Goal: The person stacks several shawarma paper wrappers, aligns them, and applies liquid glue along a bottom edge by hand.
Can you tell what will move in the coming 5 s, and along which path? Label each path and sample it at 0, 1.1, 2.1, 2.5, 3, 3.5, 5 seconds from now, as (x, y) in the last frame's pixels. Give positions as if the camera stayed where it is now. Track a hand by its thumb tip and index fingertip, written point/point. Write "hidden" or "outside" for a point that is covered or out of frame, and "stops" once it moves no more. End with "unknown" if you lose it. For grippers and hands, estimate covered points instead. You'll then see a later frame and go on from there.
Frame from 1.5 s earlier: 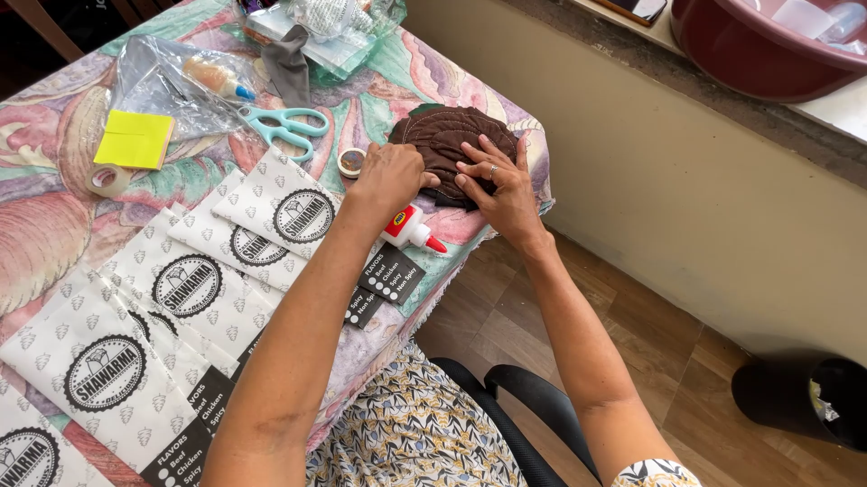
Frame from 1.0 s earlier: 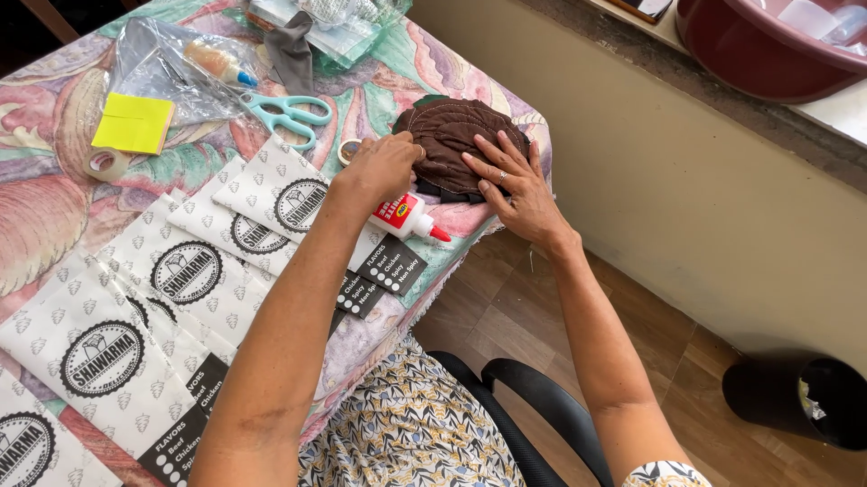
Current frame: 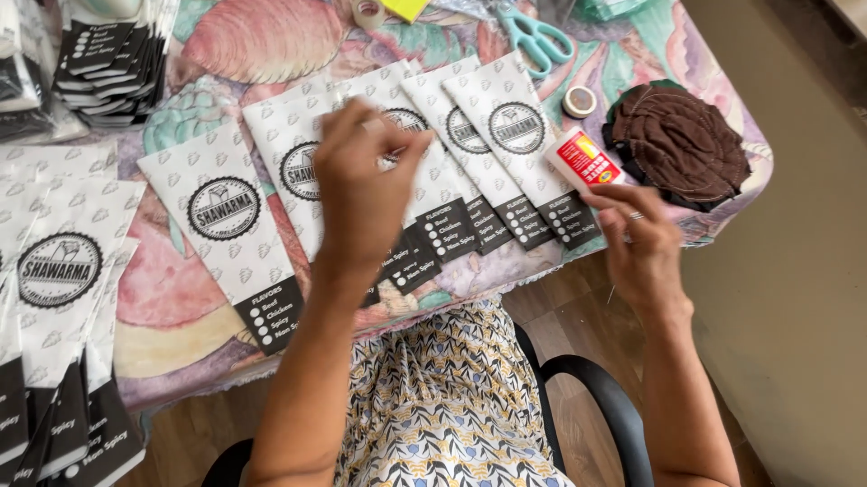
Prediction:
stack of shawarma wrappers: (393, 189) (402, 192) (364, 228) (367, 231) (356, 204) (298, 185) (393, 227)
left hand: (432, 135)/(412, 149) (378, 207)/(324, 192) (336, 245)/(306, 215) (341, 244)/(308, 212) (341, 244)/(299, 203) (327, 215)/(318, 224) (324, 252)/(261, 201)
right hand: (603, 208)/(586, 196) (437, 214)/(473, 163) (390, 251)/(411, 143) (381, 241)/(417, 128) (373, 214)/(362, 73) (373, 166)/(360, 109) (542, 181)/(548, 131)

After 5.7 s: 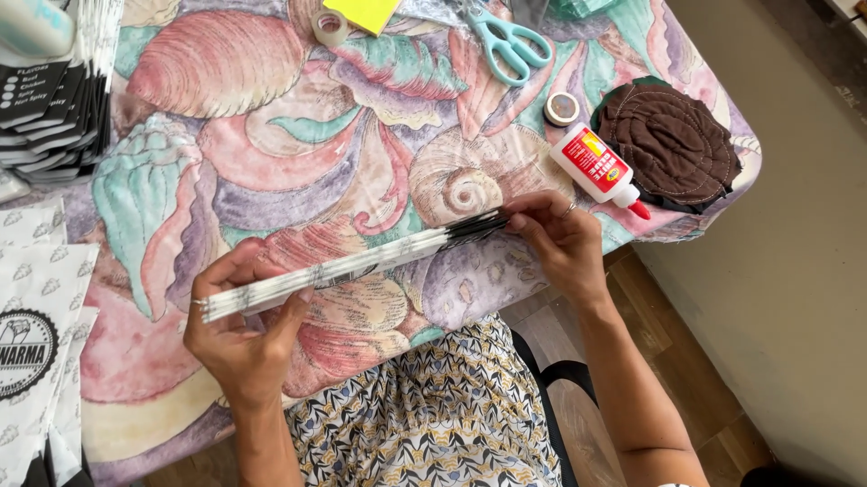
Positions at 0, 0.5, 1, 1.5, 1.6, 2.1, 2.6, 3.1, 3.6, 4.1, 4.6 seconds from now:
stack of shawarma wrappers: (355, 265) (355, 285) (349, 292) (346, 293) (345, 294) (345, 292) (348, 293) (346, 291) (343, 291) (348, 289) (340, 285)
left hand: (311, 285)/(251, 246) (307, 308)/(244, 271) (305, 310)/(238, 277) (299, 313)/(238, 280) (300, 313)/(238, 278) (300, 310)/(237, 278) (301, 310)/(235, 274) (300, 310)/(234, 276) (300, 309)/(233, 275) (296, 309)/(234, 277) (293, 303)/(237, 283)
right hand: (514, 222)/(510, 209) (508, 225)/(504, 216) (505, 243)/(507, 237) (517, 238)/(514, 235) (520, 233)/(519, 231) (510, 244)/(528, 230) (495, 266)/(517, 227) (510, 234)/(513, 226) (502, 240)/(505, 230) (518, 251)/(518, 188) (479, 256)/(480, 233)

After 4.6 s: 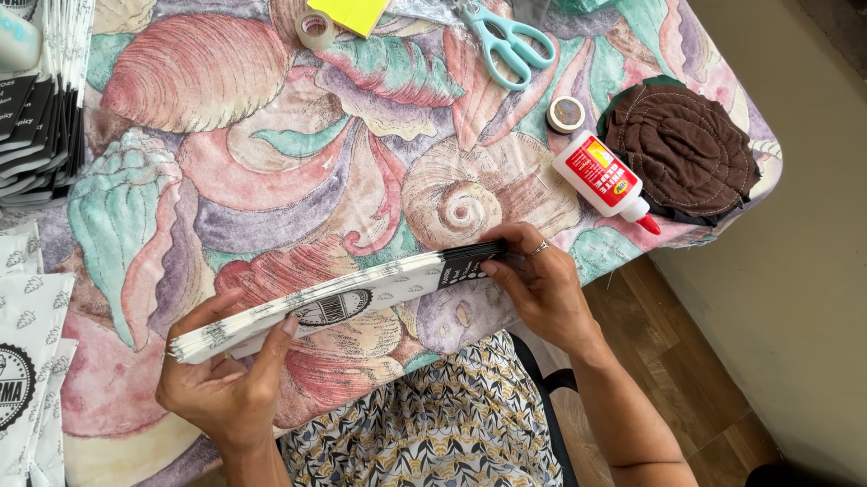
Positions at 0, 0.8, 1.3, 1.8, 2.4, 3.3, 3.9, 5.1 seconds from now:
stack of shawarma wrappers: (339, 298) (366, 331) outside outside (378, 462) (233, 462) (333, 342) outside
large pile of shawarma wrappers: (30, 365) (30, 365) (30, 365) (30, 365) (30, 365) (30, 365) (30, 365) (42, 382)
left hand: (291, 316)/(232, 298) (300, 346)/(236, 300) outside/(518, 473) (468, 434)/(429, 460) (477, 399)/(442, 341) (342, 350)/(335, 359) (309, 359)/(284, 327) outside
right hand: (484, 265)/(485, 241) (547, 286)/(548, 266) (574, 457)/(563, 417) (617, 371)/(551, 350) (498, 367)/(482, 354) (498, 276)/(487, 273) (546, 209)/(554, 180) outside

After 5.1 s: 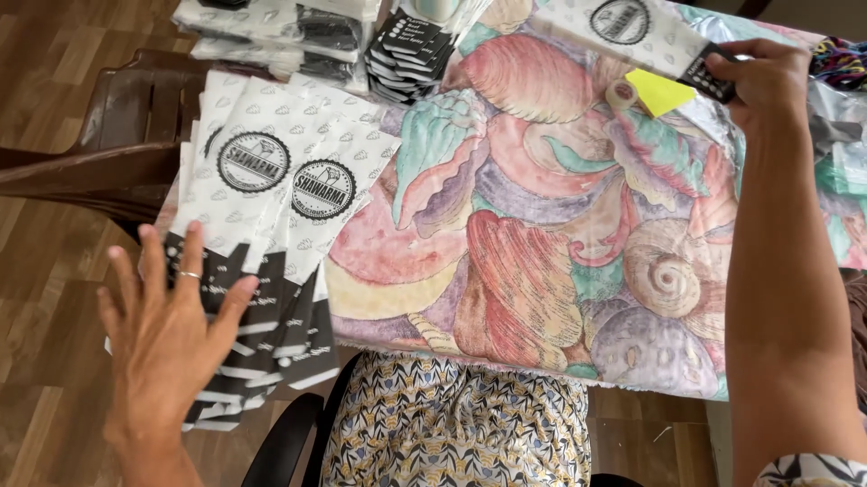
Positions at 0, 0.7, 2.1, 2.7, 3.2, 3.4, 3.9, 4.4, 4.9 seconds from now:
stack of shawarma wrappers: (643, 38) (632, 67) hidden hidden hidden hidden hidden hidden hidden
large pile of shawarma wrappers: (264, 230) (323, 184) stops
shawarma paper wrapper: hidden (523, 198) (665, 224) (658, 228) (658, 230) (661, 230) (722, 240) (733, 236) (733, 236)
shawarma paper wrapper: hidden (475, 180) (567, 203) (567, 203) (567, 203) (567, 203) (569, 201) (659, 224) (664, 224)
shawarma paper wrapper: hidden (437, 199) (550, 195) stops
left hand: (246, 279)/(190, 220) (496, 278)/(485, 215) (611, 344)/(620, 298) (637, 346)/(635, 339) (641, 329)/(645, 329) (631, 327)/(642, 328) (559, 321)/(612, 284) (646, 341)/(647, 317) (632, 346)/(638, 329)
right hand: (704, 58)/(715, 50) (503, 304)/(495, 265) (622, 354)/(656, 307) (662, 339)/(664, 335) (663, 334)/(670, 332) (677, 334)/(676, 328) (713, 340)/(714, 320) (698, 344)/(712, 328) (669, 340)/(664, 332)

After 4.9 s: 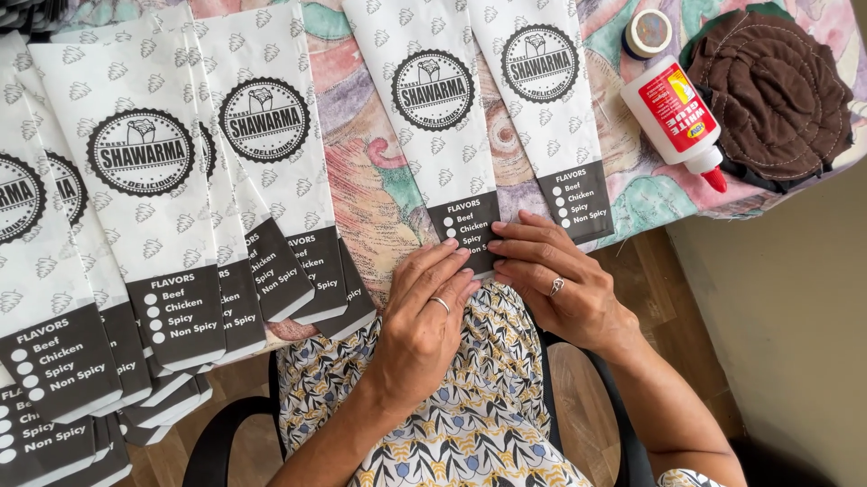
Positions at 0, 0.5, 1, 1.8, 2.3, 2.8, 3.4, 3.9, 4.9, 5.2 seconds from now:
small bunch of shawarma wrappers: (154, 203) (154, 203) (154, 203) (154, 203) (154, 203) (154, 203) (144, 176) (94, 181) (132, 168) (132, 168)
shawarma paper wrapper: (550, 104) (550, 104) (550, 104) (550, 104) (579, 88) (575, 85) (587, 73) stops
shawarma paper wrapper: (443, 133) (445, 130) (450, 121) (446, 113) (502, 105) (507, 101) (504, 90) stops
shawarma paper wrapper: (279, 162) (279, 162) (279, 162) (279, 162) (279, 162) (279, 162) (272, 141) (318, 133) (375, 146) (386, 161)
shawarma paper wrapper: hidden hidden hidden hidden hidden hidden hidden (273, 180) (285, 143) (275, 135)
left hand: (481, 286)/(476, 269) (464, 260)/(470, 262) (471, 261)/(475, 221) (472, 255)/(475, 214) (515, 247)/(517, 206) (529, 239)/(535, 201) (327, 255)/(315, 202) (272, 261)/(260, 228) (274, 165)/(287, 120) (273, 140)/(263, 65)
right hand: (502, 279)/(497, 270) (499, 255)/(504, 256) (579, 163)/(564, 155) (577, 161)/(556, 125) (591, 213)/(582, 169) (598, 210)/(590, 170) (410, 314)/(388, 281) (429, 294)/(411, 257) (474, 262)/(454, 256) (484, 287)/(462, 273)

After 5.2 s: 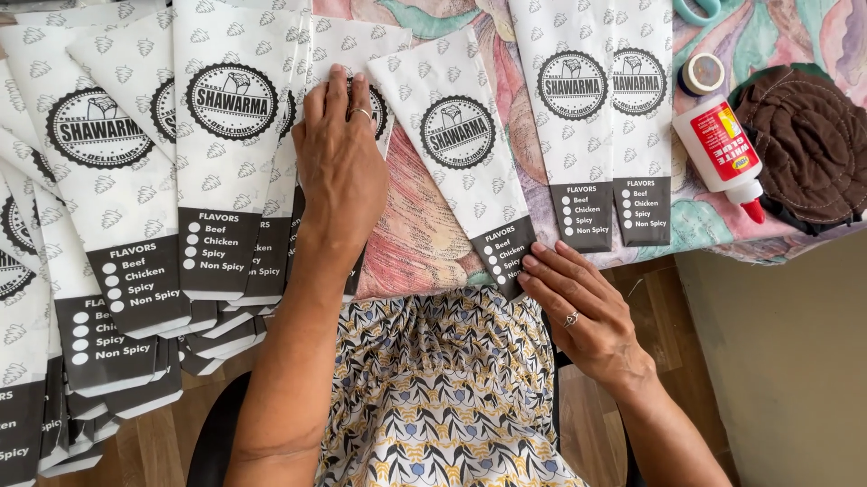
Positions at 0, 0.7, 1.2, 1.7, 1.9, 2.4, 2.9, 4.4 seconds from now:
shawarma paper wrapper: (574, 126) (574, 126) (574, 126) (574, 126) (574, 126) (603, 127) stops
shawarma paper wrapper: (471, 169) (475, 136) (477, 137) (480, 138) (486, 135) (529, 133) stops
shawarma paper wrapper: (355, 135) (343, 158) (343, 158) (343, 158) (343, 158) (343, 158) (352, 156) (458, 129)
left hand: (351, 140)/(358, 73) (486, 281)/(484, 262) (485, 266)/(481, 263) (474, 257)/(485, 256) (481, 260)/(498, 233) (530, 259)/(543, 234) (383, 256)/(404, 198) (490, 268)/(480, 237)
right hand: (538, 297)/(520, 280) (497, 272)/(498, 259) (505, 260)/(507, 262) (514, 255)/(512, 254) (541, 246)/(524, 240) (604, 246)/(602, 230) (551, 258)/(546, 234) (530, 261)/(520, 242)

